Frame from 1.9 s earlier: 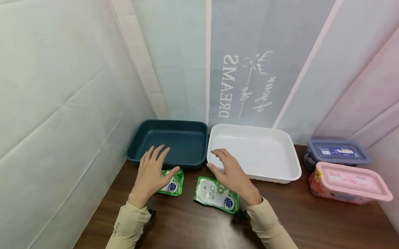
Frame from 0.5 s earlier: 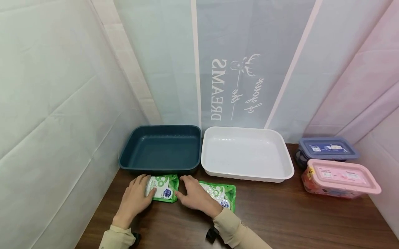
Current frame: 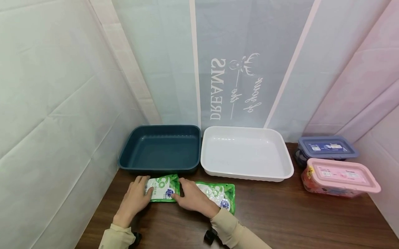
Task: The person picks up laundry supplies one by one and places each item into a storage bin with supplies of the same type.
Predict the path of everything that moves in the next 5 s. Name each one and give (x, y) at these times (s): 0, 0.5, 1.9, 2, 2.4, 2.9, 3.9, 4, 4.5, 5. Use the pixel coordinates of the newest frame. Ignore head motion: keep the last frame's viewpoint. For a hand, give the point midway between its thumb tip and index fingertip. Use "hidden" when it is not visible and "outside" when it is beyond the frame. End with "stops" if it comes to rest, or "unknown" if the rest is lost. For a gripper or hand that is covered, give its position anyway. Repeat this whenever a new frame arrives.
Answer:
green and white detergent pouch: (162, 189) (161, 190) (157, 194) (157, 194) (159, 193) (162, 196) (166, 183) (168, 181) (169, 174) (170, 165)
left hand: (151, 184) (152, 186) (149, 191) (149, 191) (149, 191) (154, 195) (159, 184) (160, 183) (161, 177) (160, 171)
right hand: (176, 188) (175, 187) (176, 185) (176, 185) (176, 185) (177, 184) (175, 180) (174, 180) (174, 176) (177, 166)

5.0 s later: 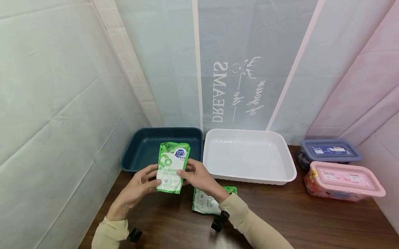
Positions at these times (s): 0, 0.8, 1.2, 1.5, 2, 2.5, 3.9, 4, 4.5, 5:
green and white detergent pouch: (173, 167) (171, 149) (172, 145) (173, 143) (175, 143) (176, 145) (178, 152) stops
left hand: (163, 173) (163, 157) (163, 151) (165, 149) (168, 150) (170, 151) (173, 157) (173, 158) (172, 162) (173, 163)
right hand: (179, 168) (180, 156) (181, 151) (182, 150) (183, 150) (185, 150) (185, 159) (185, 159) (186, 160) (185, 162)

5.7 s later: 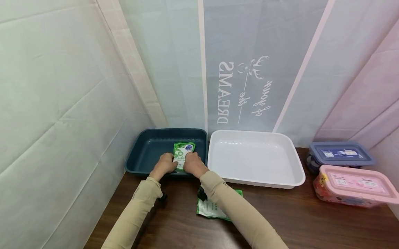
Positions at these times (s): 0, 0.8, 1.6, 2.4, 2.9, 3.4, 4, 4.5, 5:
left hand: (178, 165) (178, 157) (187, 168) (204, 188) (210, 198) (208, 198) (205, 199) (204, 203) (201, 199)
right hand: (188, 167) (189, 159) (200, 185) (212, 206) (211, 208) (224, 197) (229, 200) (228, 199) (226, 194)

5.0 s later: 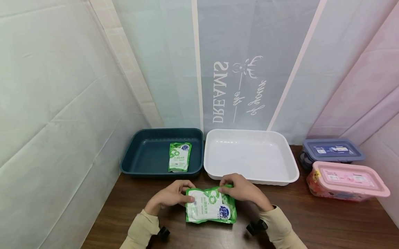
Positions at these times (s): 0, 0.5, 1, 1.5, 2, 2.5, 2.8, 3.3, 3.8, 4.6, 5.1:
green and white detergent pouch: (211, 205) (208, 198) (203, 184) (201, 178) (200, 174) (196, 164) (191, 159) (184, 155) (176, 152) (162, 147) (156, 147)
left hand: (198, 198) (195, 191) (190, 182) (189, 178) (187, 178) (183, 171) (178, 167) (173, 165) (165, 163) (154, 158) (150, 158)
right hand: (222, 193) (221, 188) (216, 178) (217, 178) (218, 171) (214, 159) (209, 153) (193, 155) (183, 158) (174, 153) (168, 154)

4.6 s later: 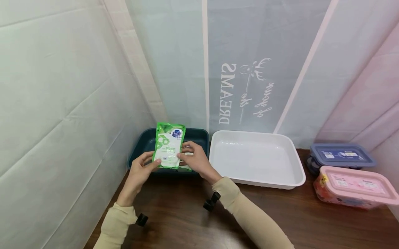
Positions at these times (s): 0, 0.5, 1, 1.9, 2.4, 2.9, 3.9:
green and white detergent pouch: (169, 146) (163, 146) (159, 144) (159, 151) (160, 152) (160, 155) (160, 157)
left hand: (160, 156) (157, 157) (153, 155) (152, 159) (152, 160) (152, 162) (150, 165)
right hand: (180, 152) (174, 153) (171, 152) (169, 159) (169, 158) (169, 163) (170, 163)

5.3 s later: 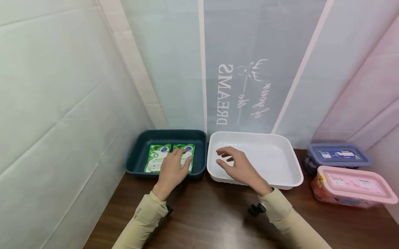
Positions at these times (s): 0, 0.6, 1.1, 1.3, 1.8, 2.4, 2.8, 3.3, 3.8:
pink lidded laundry pod box: (353, 187) (353, 187) (353, 187) (353, 187) (352, 187) (349, 192) (346, 197) (342, 202) (334, 207)
left hand: (191, 155) (208, 161) (220, 165) (228, 167) (243, 175) (261, 184) (271, 191) (281, 199) (287, 205)
right hand: (220, 157) (277, 157) (323, 163) (339, 167) (360, 179) (359, 184) (355, 191) (350, 196) (340, 199)

